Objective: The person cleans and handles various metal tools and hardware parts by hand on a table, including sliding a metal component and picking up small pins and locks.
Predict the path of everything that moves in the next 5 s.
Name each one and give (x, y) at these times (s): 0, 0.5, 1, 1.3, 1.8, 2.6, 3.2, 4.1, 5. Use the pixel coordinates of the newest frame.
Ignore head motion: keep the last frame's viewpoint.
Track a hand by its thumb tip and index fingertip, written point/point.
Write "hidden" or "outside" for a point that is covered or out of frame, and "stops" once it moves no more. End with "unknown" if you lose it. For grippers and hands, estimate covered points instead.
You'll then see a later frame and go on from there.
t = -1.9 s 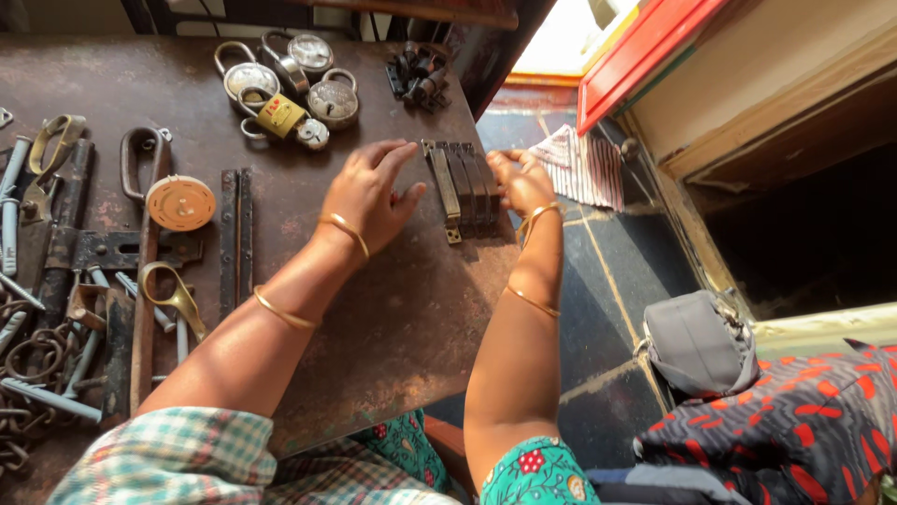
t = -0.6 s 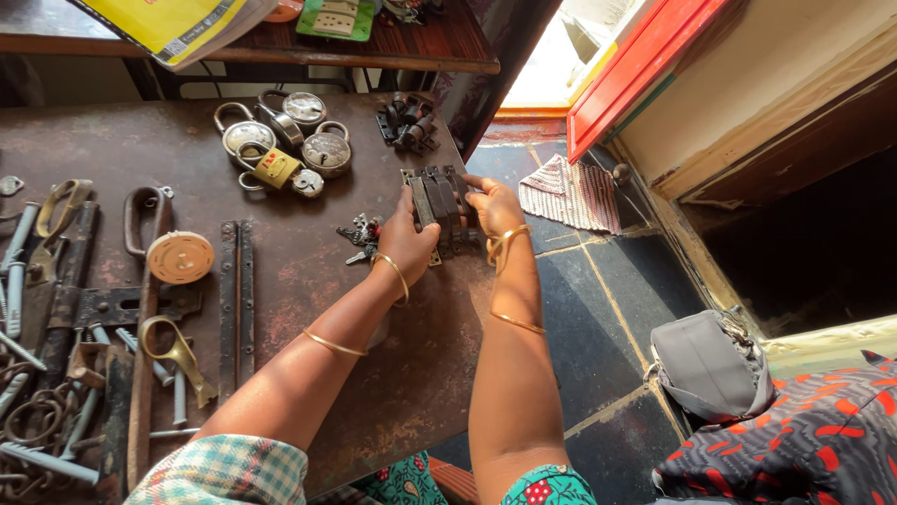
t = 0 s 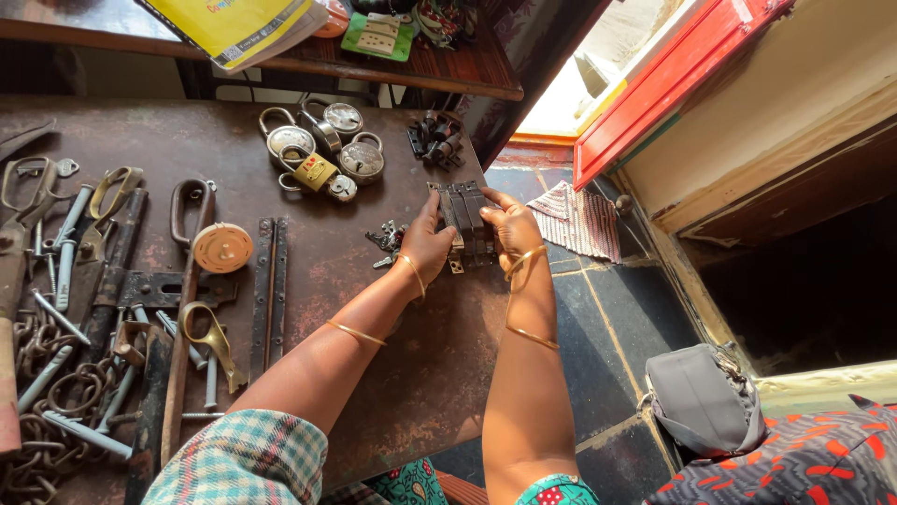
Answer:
left hand: (457, 225)/(436, 186) (461, 228)/(432, 190) (468, 215)/(445, 190) (451, 212)/(434, 193) (492, 229)/(448, 169) (466, 259)/(434, 221) outside/(430, 471) outside (160, 293)/(161, 266)
right hand: (483, 210)/(479, 190) (489, 208)/(487, 194) (486, 204)/(489, 192) (487, 203)/(490, 190) (505, 178)/(515, 160) (501, 165)/(503, 151) (465, 188)/(459, 175) (290, 374)/(232, 381) (284, 399)/(243, 376)

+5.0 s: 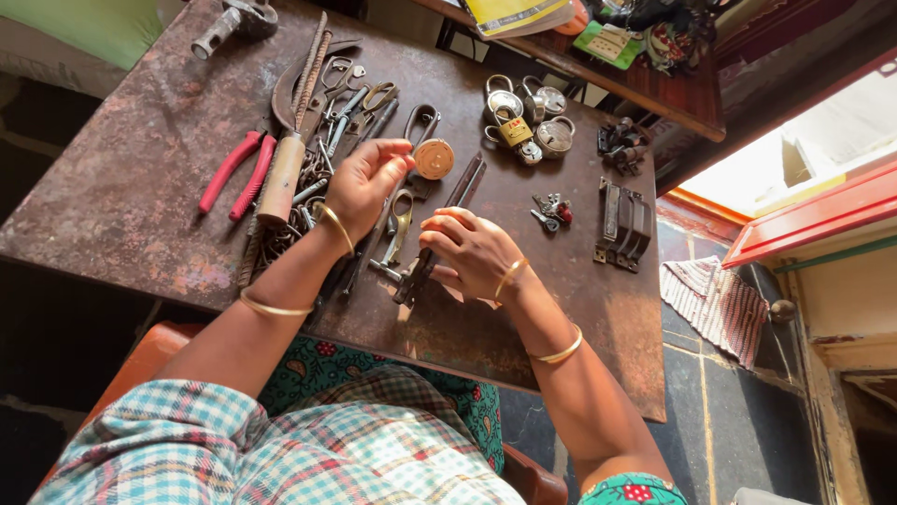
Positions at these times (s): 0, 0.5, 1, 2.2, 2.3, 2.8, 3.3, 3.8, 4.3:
long dark sliding tower bolt: (440, 229) (471, 210) (444, 218) (440, 268) (439, 267) (448, 258) (449, 247) (448, 266) (465, 282)
left hand: (402, 163)/(408, 147) (432, 208)/(435, 197) (433, 204)/(436, 197) (449, 238)/(462, 233) (444, 239)/(456, 229) (445, 233)/(462, 222) (442, 227)/(464, 221) (448, 238)/(476, 233) (454, 232)/(502, 261)
right hand: (436, 272)/(424, 238) (458, 237)/(460, 223) (432, 250)/(420, 240) (532, 181)/(536, 158) (526, 184)/(527, 163) (510, 204)/(502, 186) (502, 200)/(498, 186) (506, 200)/(519, 154) (529, 182)/(521, 160)

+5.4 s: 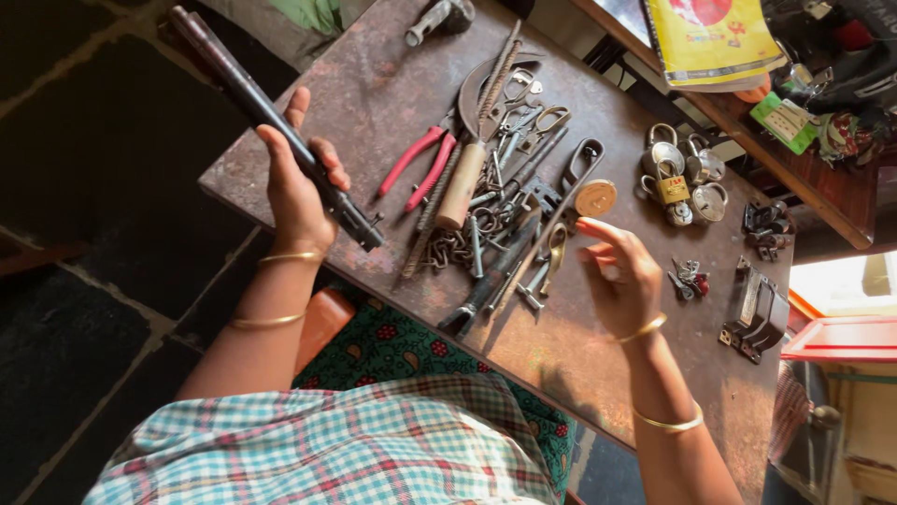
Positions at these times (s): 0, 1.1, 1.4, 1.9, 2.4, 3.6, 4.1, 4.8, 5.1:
long dark sliding tower bolt: (276, 129) (287, 125) (302, 176) (328, 191) (343, 194) (352, 231) (355, 238) (341, 213) (329, 201)
left hand: (259, 129)/(301, 93) (225, 145)/(312, 82) (206, 169)/(276, 103) (290, 140)/(342, 133) (305, 138)/(368, 131) (361, 169)/(406, 165) (373, 173)/(418, 177) (323, 149)/(349, 168) (308, 141)/(334, 153)
right hand: (584, 254)/(589, 226) (391, 231)/(392, 203) (425, 212)/(419, 194) (367, 301)/(369, 281) (374, 271)/(376, 244) (411, 207)/(436, 138) (416, 201)/(449, 131) (351, 317)/(357, 240) (335, 337)/(348, 240)

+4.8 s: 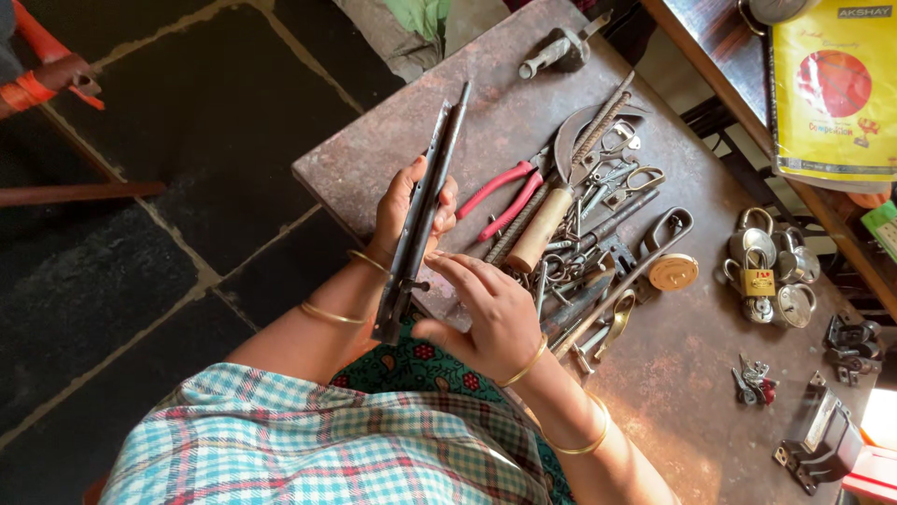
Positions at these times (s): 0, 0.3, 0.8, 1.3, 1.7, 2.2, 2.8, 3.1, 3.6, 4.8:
long dark sliding tower bolt: (419, 222) (414, 212) (418, 209) (453, 216) (521, 275) (627, 263) (479, 269) (482, 285) (560, 325) (588, 324)
left hand: (417, 157)/(438, 180) (406, 148)/(427, 163) (414, 148)/(441, 154) (421, 165)/(434, 124) (485, 225)/(476, 161) (552, 326)/(552, 296) (454, 255)/(496, 232) (461, 314)/(490, 260) (505, 411)/(527, 342) (514, 403)/(551, 339)
right hand: (414, 333)/(435, 259) (394, 348)/(427, 257) (396, 350)/(443, 305) (465, 328)/(459, 312) (629, 377)/(568, 355) (721, 297)/(743, 301) (614, 405)/(648, 381) (613, 372)/(643, 328) (599, 422)/(890, 255) (677, 367)/(801, 243)

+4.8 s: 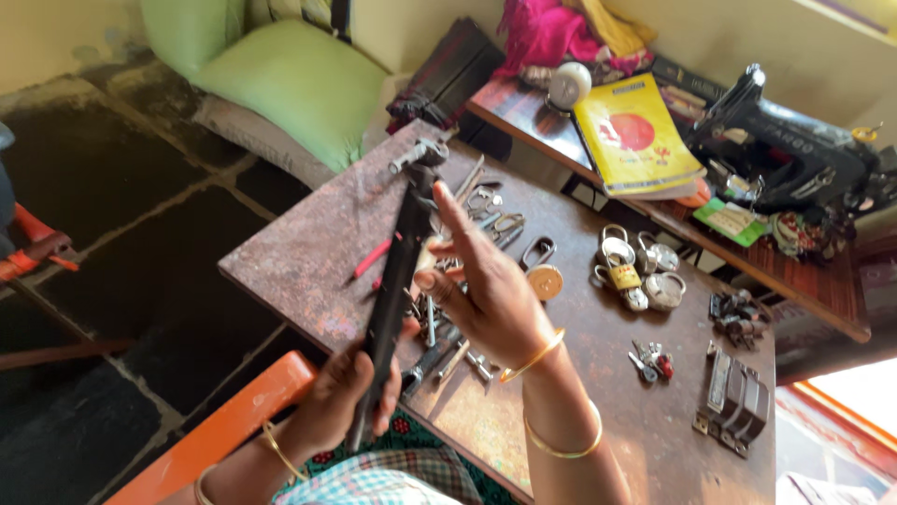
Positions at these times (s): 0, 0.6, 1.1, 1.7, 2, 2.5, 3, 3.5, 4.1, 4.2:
long dark sliding tower bolt: (397, 288) (329, 231) (339, 231) (350, 246) (357, 247) (351, 242) stops
left hand: (364, 358)/(408, 327) (333, 273)/(328, 273) (337, 256)/(332, 229) (339, 266)/(340, 244) (335, 266)/(333, 250) (334, 262)/(324, 240) (368, 271)/(366, 248) (402, 286)/(389, 240) (407, 280)/(397, 238) (408, 280)/(398, 238)
right hand: (422, 279)/(449, 192) (525, 252)/(550, 194) (482, 252)/(497, 202) (455, 372)/(468, 330) (485, 401)/(489, 392) (445, 435)/(438, 413) (400, 453)/(376, 413) (457, 255)/(452, 241) (514, 209)/(511, 208) (523, 209)/(520, 210)

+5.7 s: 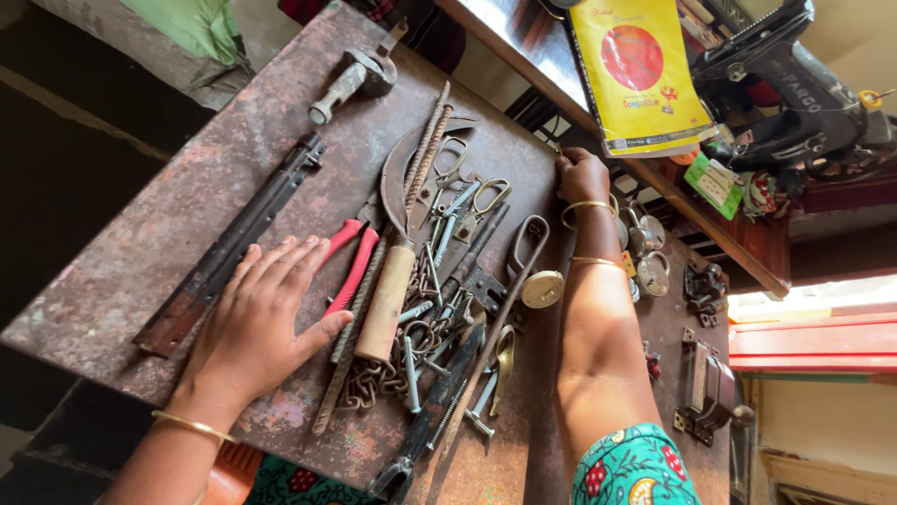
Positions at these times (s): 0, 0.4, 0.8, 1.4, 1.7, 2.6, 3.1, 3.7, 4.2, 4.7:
small silver key: (559, 151) (565, 148) (557, 166) (562, 386) (587, 419) (689, 378) (675, 378) (662, 402) (669, 372) (664, 384)
left hand: (347, 316)/(320, 240) (348, 317)/(320, 241) (346, 326)/(315, 251) (538, 466)/(537, 382) (586, 424)/(570, 416) (658, 368)/(671, 364) (672, 379)/(676, 363) (646, 409)/(629, 315) (643, 407)/(629, 317) (638, 406)/(631, 317)
right hand: (558, 157)/(562, 151) (565, 154)/(565, 154) (560, 170)/(557, 166) (579, 398)/(567, 381) (565, 402)/(575, 389) (697, 380)/(689, 356) (665, 378)/(669, 367) (663, 388)/(662, 378) (666, 375)/(671, 374) (662, 370)/(665, 367)

